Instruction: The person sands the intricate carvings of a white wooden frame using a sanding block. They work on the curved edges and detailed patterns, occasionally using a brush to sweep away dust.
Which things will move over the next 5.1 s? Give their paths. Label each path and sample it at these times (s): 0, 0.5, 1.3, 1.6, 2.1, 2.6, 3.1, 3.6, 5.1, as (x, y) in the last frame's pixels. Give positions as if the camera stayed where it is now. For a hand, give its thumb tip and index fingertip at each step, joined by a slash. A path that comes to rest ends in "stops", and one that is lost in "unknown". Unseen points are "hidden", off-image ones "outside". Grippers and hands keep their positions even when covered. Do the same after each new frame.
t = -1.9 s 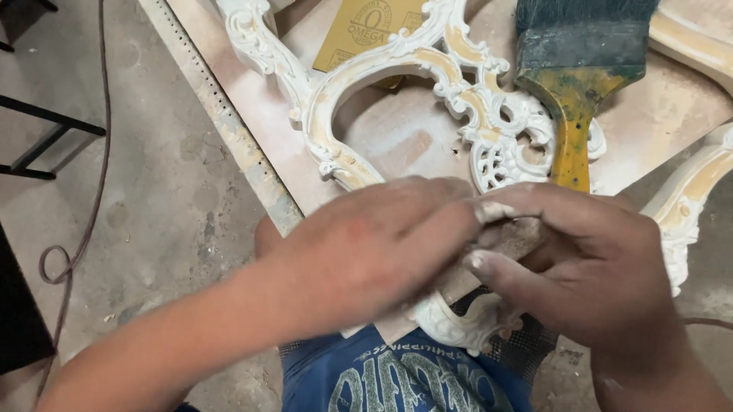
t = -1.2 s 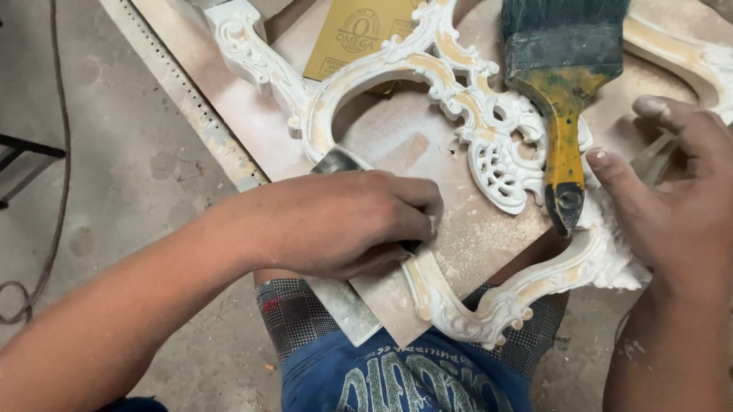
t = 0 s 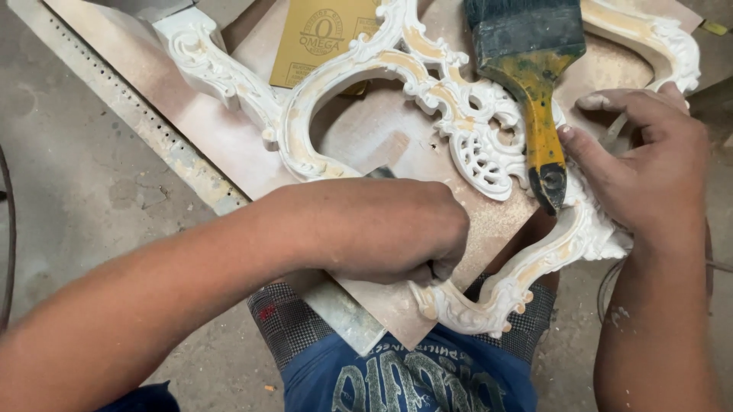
folded black sandpaper with yellow backing: (403, 217) (402, 215) (399, 221) (398, 221) (387, 207) (372, 210) (386, 210) (396, 214) (497, 133)
left hand: (418, 259)/(392, 263) (410, 251)/(398, 260) (419, 263)/(396, 266) (420, 256)/(430, 264) (413, 254)/(389, 271) (399, 257)/(422, 245) (418, 262)/(412, 269) (440, 274)/(402, 284) (484, 147)/(490, 26)
right hand: (570, 129)/(586, 104) (567, 127)/(585, 104) (568, 127)/(587, 102) (571, 128)/(590, 102) (567, 130)/(588, 103) (571, 129)/(586, 109) (567, 129)/(587, 109) (568, 130)/(588, 110) (514, 139)/(538, 96)

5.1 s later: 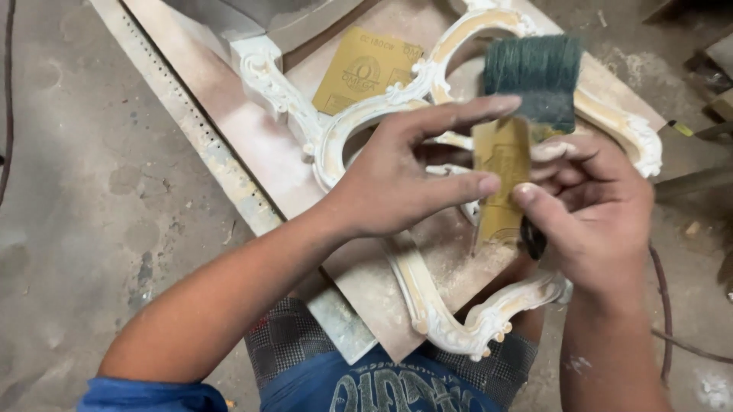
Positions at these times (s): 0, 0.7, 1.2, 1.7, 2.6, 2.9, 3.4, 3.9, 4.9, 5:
folded black sandpaper with yellow backing: (500, 181) (470, 170) (446, 187) (456, 194) (433, 250) (411, 168) stops
dusty dark sanding strip: hidden hidden (536, 190) (499, 226) (521, 272) (479, 310) (442, 299) (439, 297) (448, 300) (444, 303)
left hand: (498, 184)/(513, 102) (480, 182)/(482, 112) (470, 191)/(466, 99) (490, 202)/(475, 200) (429, 247)/(418, 260) (387, 160)/(423, 91) (376, 127)/(391, 96) (376, 122)/(389, 92) (368, 123)/(386, 92) (368, 123)/(388, 90)
right hand: (515, 186)/(537, 156) (472, 201)/(471, 175) (550, 168)/(565, 157) (501, 221)/(497, 221) (505, 297)/(502, 250) (458, 318)/(461, 284) (422, 293)/(427, 291) (420, 303)/(422, 287) (430, 303)/(434, 283) (427, 299)/(432, 283)

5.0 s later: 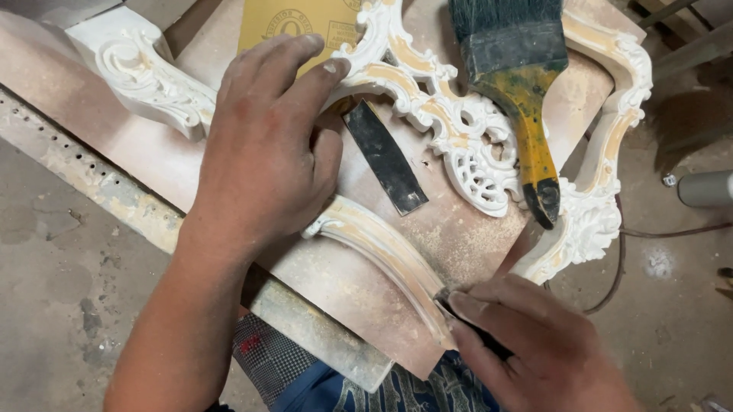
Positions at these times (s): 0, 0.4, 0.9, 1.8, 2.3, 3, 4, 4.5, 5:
dusty dark sanding strip: (475, 326) (440, 292) (460, 316) (572, 231) (505, 241) (416, 242) (425, 246) (446, 264) (447, 264)
left hand: (324, 120)/(340, 65) (321, 126)/(334, 65) (327, 125)/(337, 68) (451, 334)/(467, 314) (529, 232)/(512, 228) (421, 259)/(451, 253) (441, 284)/(431, 280) (461, 304)/(426, 310) (465, 307)/(452, 302)
right hand: (454, 326)/(453, 303) (424, 301)/(424, 291) (448, 328)/(463, 339) (572, 237)/(560, 212) (508, 341)/(498, 336) (577, 196)/(592, 157) (558, 188)/(571, 158) (558, 181)/(573, 162) (560, 180)/(573, 159)

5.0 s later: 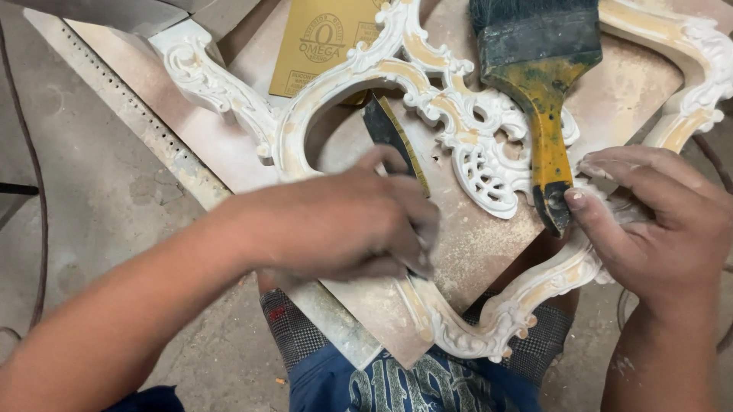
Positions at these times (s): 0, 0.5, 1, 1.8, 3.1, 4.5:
dusty dark sanding strip: (410, 250) (411, 252) (426, 271) (392, 222) (354, 198) hidden
left hand: (418, 292)/(412, 287) (417, 299)/(391, 299) (450, 316)/(386, 308) (397, 239)/(381, 255) (364, 229)/(378, 228) (369, 301)/(389, 251)

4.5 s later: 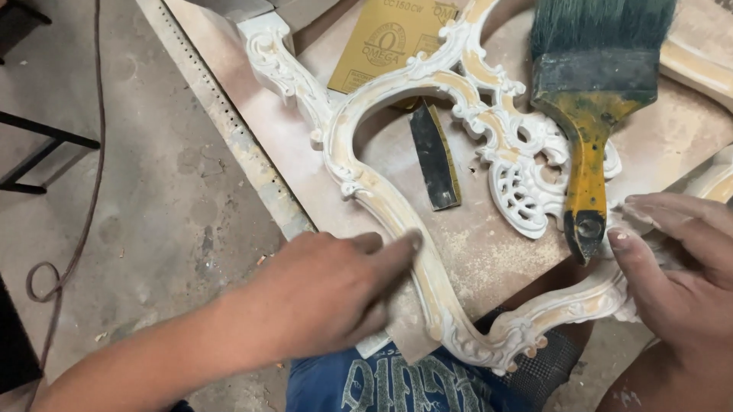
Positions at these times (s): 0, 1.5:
left hand: (392, 289)/(417, 249) (465, 341)/(428, 329)
right hand: (620, 225)/(634, 207) (486, 363)/(493, 343)

